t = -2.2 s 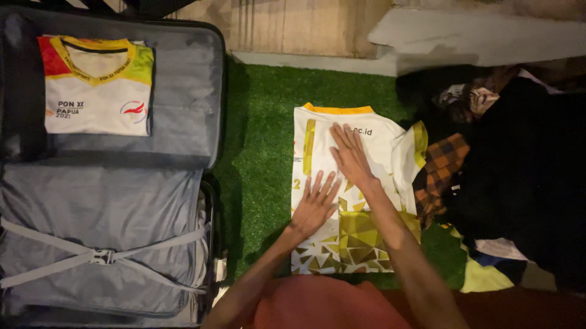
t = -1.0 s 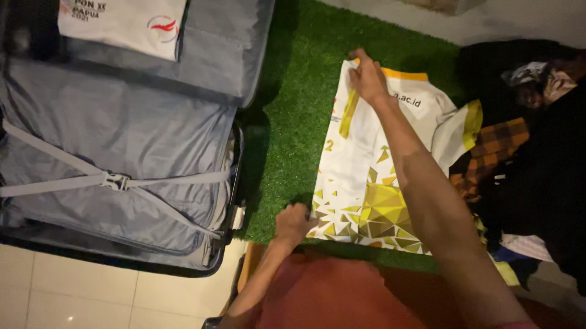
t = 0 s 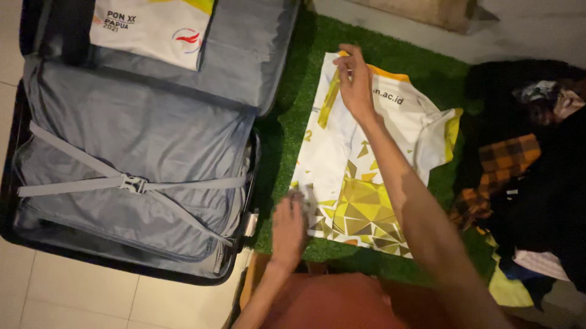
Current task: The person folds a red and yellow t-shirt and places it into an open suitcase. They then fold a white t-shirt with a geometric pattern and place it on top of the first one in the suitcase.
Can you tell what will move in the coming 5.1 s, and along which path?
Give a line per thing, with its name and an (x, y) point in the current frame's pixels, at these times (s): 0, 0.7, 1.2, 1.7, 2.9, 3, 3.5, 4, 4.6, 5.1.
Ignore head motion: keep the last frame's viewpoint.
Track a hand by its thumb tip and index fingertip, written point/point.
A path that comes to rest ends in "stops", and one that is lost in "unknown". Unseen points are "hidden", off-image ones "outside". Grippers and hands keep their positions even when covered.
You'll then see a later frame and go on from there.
white t-shirt with yellow geometric pattern: (362, 157) (373, 167) (368, 166) (379, 167) (374, 160) (373, 162) (365, 159) (365, 161) (369, 167) (354, 162)
left hand: (302, 214)/(297, 195) (345, 225)/(339, 193) (377, 216)/(384, 194) (408, 151)/(414, 133) (434, 211)/(433, 206) (426, 228)/(430, 220) (407, 241)/(415, 242) (397, 244)/(394, 244) (385, 256)/(401, 247) (345, 251)/(360, 242)
right hand: (343, 72)/(341, 52) (412, 150)/(421, 137) (449, 152)/(454, 155) (480, 177)/(496, 167) (484, 150)/(495, 148) (496, 152)/(504, 148) (499, 162)/(510, 146) (496, 154)/(512, 138) (484, 128)/(498, 110) (438, 107)/(450, 88)

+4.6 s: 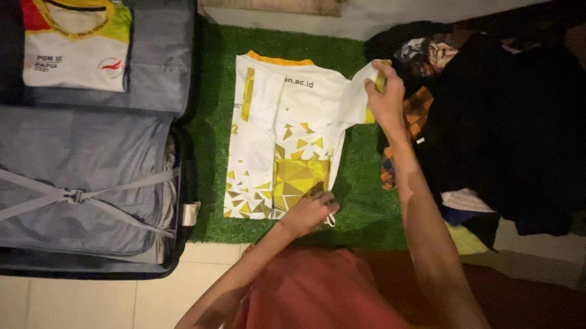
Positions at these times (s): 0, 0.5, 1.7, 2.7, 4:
white t-shirt with yellow geometric pattern: (288, 139) (271, 136) (260, 129) (270, 132) (268, 133)
left hand: (322, 219)/(335, 207) (282, 220)/(294, 208) (263, 197)/(266, 175) (317, 64)/(311, 60) (240, 87)/(224, 78)
right hand: (369, 81)/(375, 63) (325, 71)/(330, 54) (264, 103)/(265, 89) (307, 149)/(312, 148) (281, 176)/(282, 152)

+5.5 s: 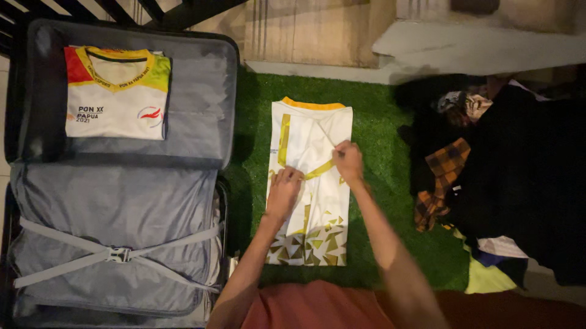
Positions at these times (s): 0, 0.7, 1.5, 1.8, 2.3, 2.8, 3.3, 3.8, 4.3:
left hand: (299, 184)/(302, 176) (299, 171)/(293, 172) (300, 179)/(289, 172) (313, 190)/(302, 165) (315, 193)/(310, 166) (296, 184)/(291, 161) (289, 146)/(277, 123) (295, 208)/(285, 181) (301, 250)/(294, 222)
right hand: (334, 152)/(337, 149) (319, 124)/(325, 123) (326, 133)/(323, 122) (302, 149)/(305, 127) (332, 128)/(344, 108) (326, 153)/(330, 132) (321, 186)/(322, 166) (329, 212)/(334, 191) (303, 255)/(309, 228)

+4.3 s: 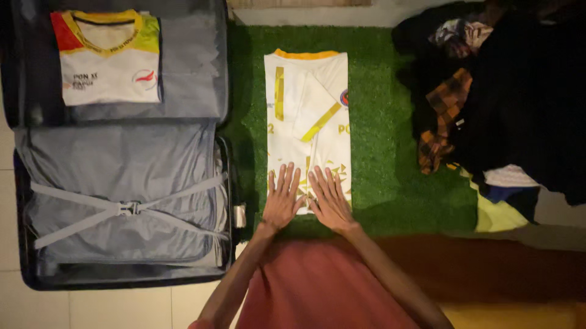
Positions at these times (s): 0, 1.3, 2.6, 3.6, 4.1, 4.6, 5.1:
white t-shirt with yellow geometric pattern: (308, 133) (307, 135) (302, 133) (306, 157) (307, 179) (308, 183) (308, 184)
left hand: (306, 196)/(297, 169) (284, 152)/(278, 139) (271, 71)/(268, 73) (241, 125)/(266, 128) (261, 183)/(269, 194) (278, 208)/(267, 197) (275, 214)/(262, 205)
right hand: (309, 201)/(312, 173) (328, 162)/(325, 152) (326, 74)/(327, 74) (378, 125)/(355, 127) (352, 185)/(342, 186) (343, 201)/(348, 191) (344, 209)/(354, 196)

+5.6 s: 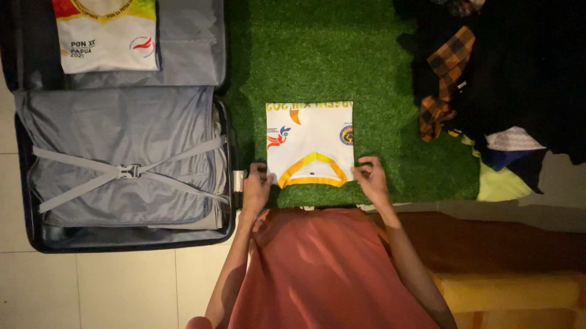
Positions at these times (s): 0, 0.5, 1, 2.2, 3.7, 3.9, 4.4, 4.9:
left hand: (272, 175)/(264, 167) (273, 177)/(265, 168) (272, 177)/(264, 168) (268, 106)/(264, 108) (272, 159)/(262, 149) (268, 162)/(262, 149) (310, 141)/(302, 114) (319, 132)/(313, 108)
right hand: (354, 169)/(361, 161) (356, 174)/(354, 170) (354, 173)/(357, 171) (344, 107)/(345, 109) (356, 161)/(358, 161) (354, 171)/(359, 163) (335, 137)/(337, 121) (322, 129)/(329, 108)

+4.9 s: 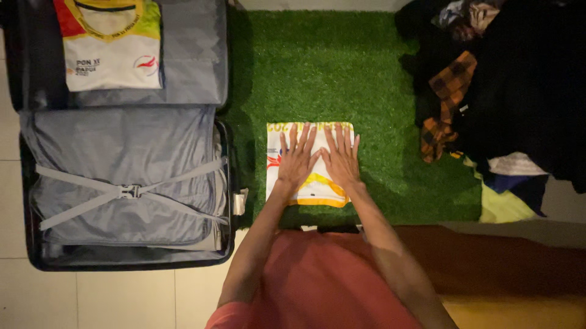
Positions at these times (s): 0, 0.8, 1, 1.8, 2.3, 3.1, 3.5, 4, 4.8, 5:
white t-shirt with yellow geometric pattern: (310, 163) (313, 165) (313, 165) (324, 141) (317, 144) (319, 144) (311, 162) (312, 167) (312, 163) (312, 162)
left hand: (320, 153)/(313, 129) (279, 163)/(262, 158) (281, 162)/(265, 160) (329, 107)/(333, 98) (287, 173)/(281, 168) (298, 176)/(293, 174) (279, 198)/(273, 197) (280, 205)/(269, 192) (284, 175)/(267, 172) (284, 167)/(273, 167)
right hand: (323, 150)/(330, 129) (354, 162)/(363, 153) (345, 162)/(353, 158) (316, 183)/(315, 176) (359, 154)/(357, 153) (366, 151)/(372, 148) (356, 190)/(361, 187) (359, 181)/(363, 171) (349, 166)/(359, 157) (344, 163)/(346, 161)

